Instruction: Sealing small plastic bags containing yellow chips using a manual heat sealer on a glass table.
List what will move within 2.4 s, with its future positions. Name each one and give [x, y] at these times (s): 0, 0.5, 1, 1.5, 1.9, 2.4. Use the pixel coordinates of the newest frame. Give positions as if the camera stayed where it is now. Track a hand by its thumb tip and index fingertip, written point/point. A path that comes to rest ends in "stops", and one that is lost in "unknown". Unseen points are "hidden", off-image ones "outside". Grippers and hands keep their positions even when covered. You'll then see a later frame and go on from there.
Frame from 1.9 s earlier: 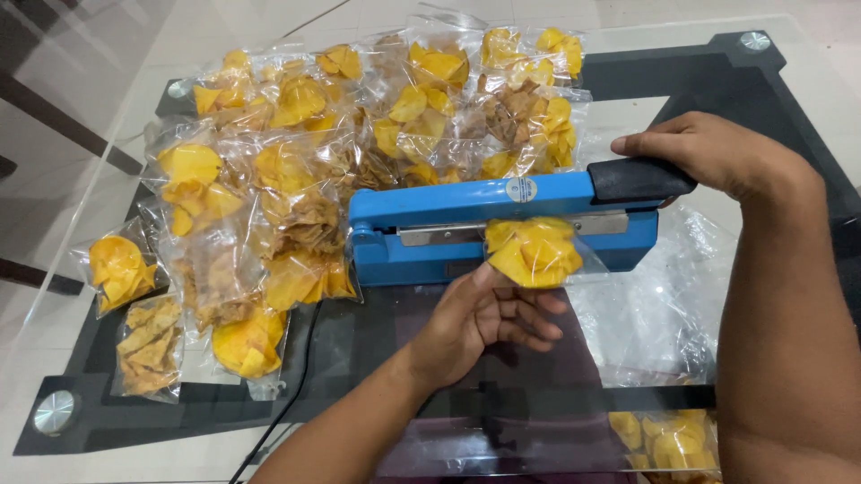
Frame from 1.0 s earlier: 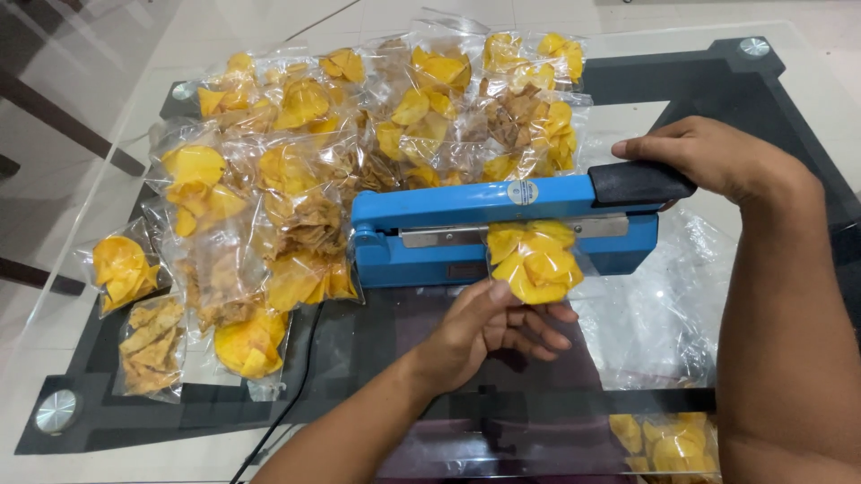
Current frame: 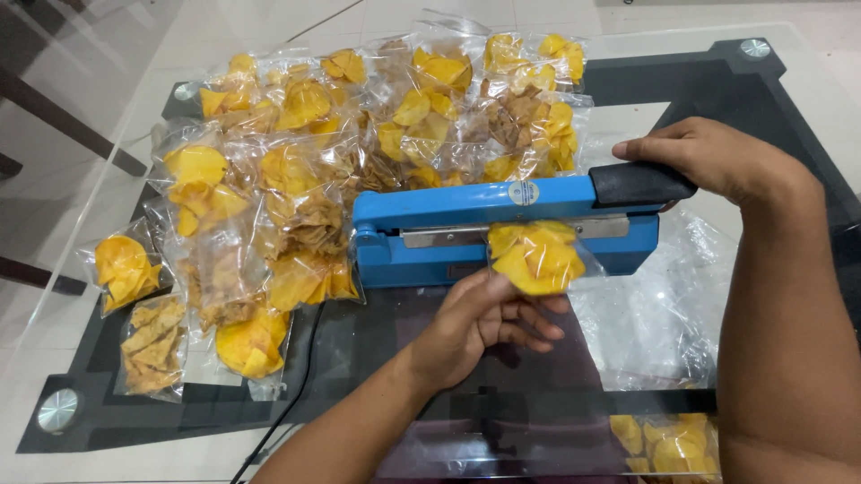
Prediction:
small bag of yellow chips: [535, 257] [533, 263] [530, 267] [528, 268] [533, 270] [557, 282]
left hand: [508, 278]/[553, 277] [514, 281]/[546, 271] [527, 284]/[531, 266] [527, 282]/[529, 270] [534, 291]/[534, 269] [556, 322]/[553, 291]
right hand: [612, 150]/[632, 180] [612, 151]/[634, 183] [612, 149]/[630, 179] [612, 149]/[630, 179] [651, 94]/[647, 123] [648, 123]/[678, 94]

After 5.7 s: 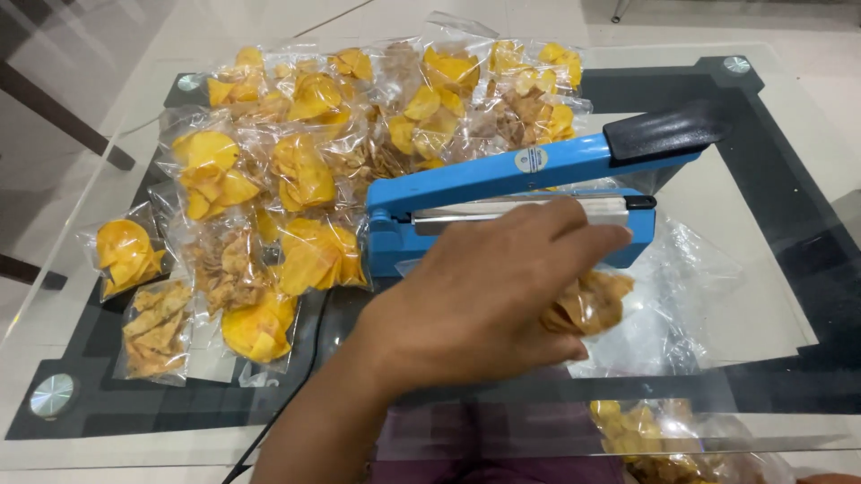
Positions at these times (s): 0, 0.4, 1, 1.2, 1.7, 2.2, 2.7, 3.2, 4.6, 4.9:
small bag of brown chips: [589, 301] [618, 342] [553, 284] [560, 284] [567, 329] [558, 235] [564, 243] [576, 267] [591, 295] [596, 322]
left hand: [576, 351]/[625, 239] [588, 376]/[656, 270] [512, 295]/[509, 261] [536, 264]/[522, 264] [565, 251]/[543, 251] [553, 217]/[553, 217] [575, 231]/[570, 222] [596, 222]/[589, 216] [592, 311]/[582, 286] [598, 324]/[585, 314]

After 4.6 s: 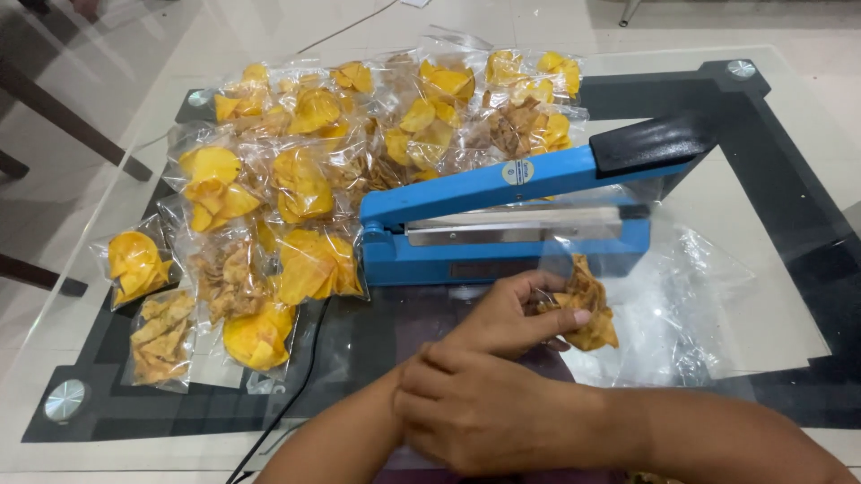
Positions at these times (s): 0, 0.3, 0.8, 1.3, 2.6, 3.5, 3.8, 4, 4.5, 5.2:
small bag of brown chips: [585, 301] [590, 329] [545, 262] [547, 271] [544, 273] [549, 253] [548, 251] [548, 250] [549, 265] [542, 252]
left hand: [585, 317]/[578, 292] [592, 330]/[581, 320] [566, 298]/[564, 293] [545, 266]/[539, 272] [535, 255]/[546, 268] [509, 247]/[554, 259] [502, 244]/[552, 258] [501, 244]/[552, 257] [517, 254]/[551, 262] [494, 239]/[546, 254]
right hand: [411, 438]/[412, 431] [419, 437]/[422, 427] [538, 320]/[552, 297] [666, 112]/[699, 109] [618, 147]/[644, 169] [604, 151]/[624, 174] stops

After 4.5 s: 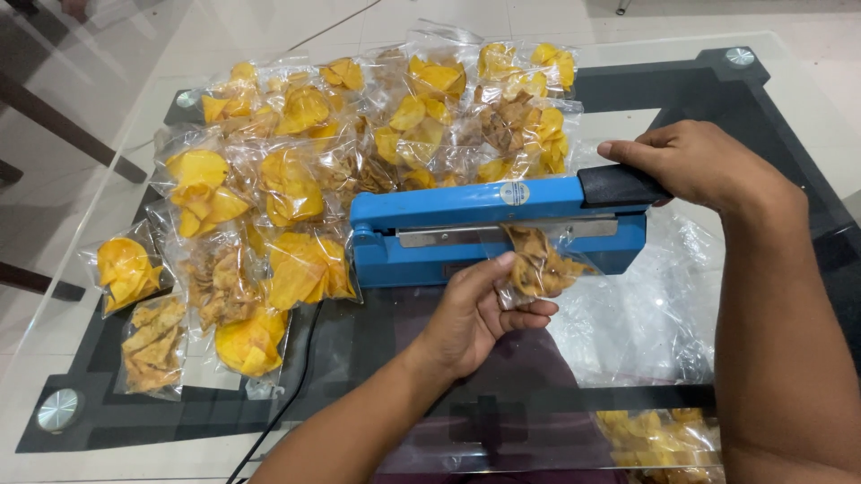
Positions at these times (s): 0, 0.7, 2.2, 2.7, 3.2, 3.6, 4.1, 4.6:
small bag of brown chips: [542, 265] [535, 252] [537, 251] [541, 256] [540, 265] [539, 268] [571, 290] [579, 288]
left hand: [508, 255]/[544, 262] [485, 240]/[539, 253] [503, 252]/[543, 256] [514, 256]/[534, 263] [524, 262]/[529, 265] [532, 273]/[527, 262] [560, 313]/[563, 283] [562, 323]/[568, 275]
right hand: [598, 147]/[621, 169] [597, 148]/[622, 169] [599, 147]/[624, 166] [598, 147]/[621, 167] [598, 146]/[620, 165] [610, 132]/[635, 164] [676, 69]/[644, 108] [674, 129]/[686, 88]

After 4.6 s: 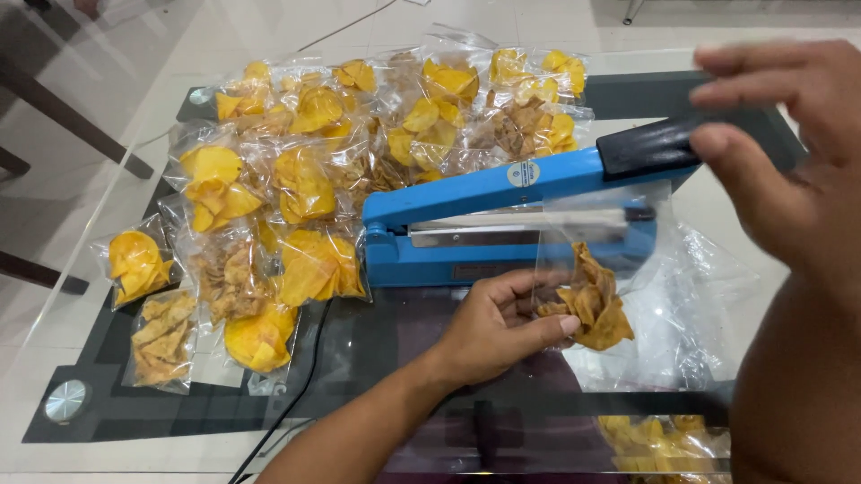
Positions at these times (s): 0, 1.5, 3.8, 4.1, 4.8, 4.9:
small bag of yellow chips: [432, 171] [432, 171] [432, 171] [423, 164] [415, 107] [437, 117]
left hand: [572, 328]/[577, 280] outside/[538, 412] [407, 148]/[396, 105] [413, 152]/[401, 111] [364, 57]/[363, 63] [385, 63]/[378, 63]

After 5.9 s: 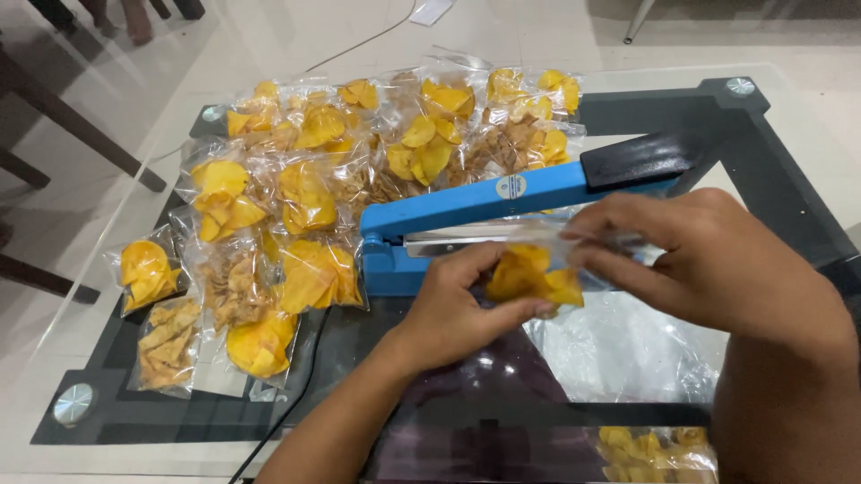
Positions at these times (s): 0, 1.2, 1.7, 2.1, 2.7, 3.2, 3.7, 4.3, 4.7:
small bag of yellow chips: [535, 273] [531, 275] [531, 281] [524, 280] [524, 297] [560, 298] [568, 320] [557, 303] [583, 314]
left hand: [549, 309]/[540, 264] [546, 318]/[533, 245] [539, 305]/[535, 257] [532, 289]/[532, 256] [523, 284]/[529, 280] [560, 328]/[567, 296] [572, 345]/[578, 329] [568, 315]/[561, 306] [575, 346]/[573, 317]
right hand: [585, 266]/[576, 236] [561, 259]/[572, 253] [559, 266]/[571, 264] [551, 267]/[583, 273] [551, 295]/[559, 289] [590, 286]/[591, 246] [624, 226]/[627, 208] [656, 188]/[716, 231] [625, 295]/[611, 263]

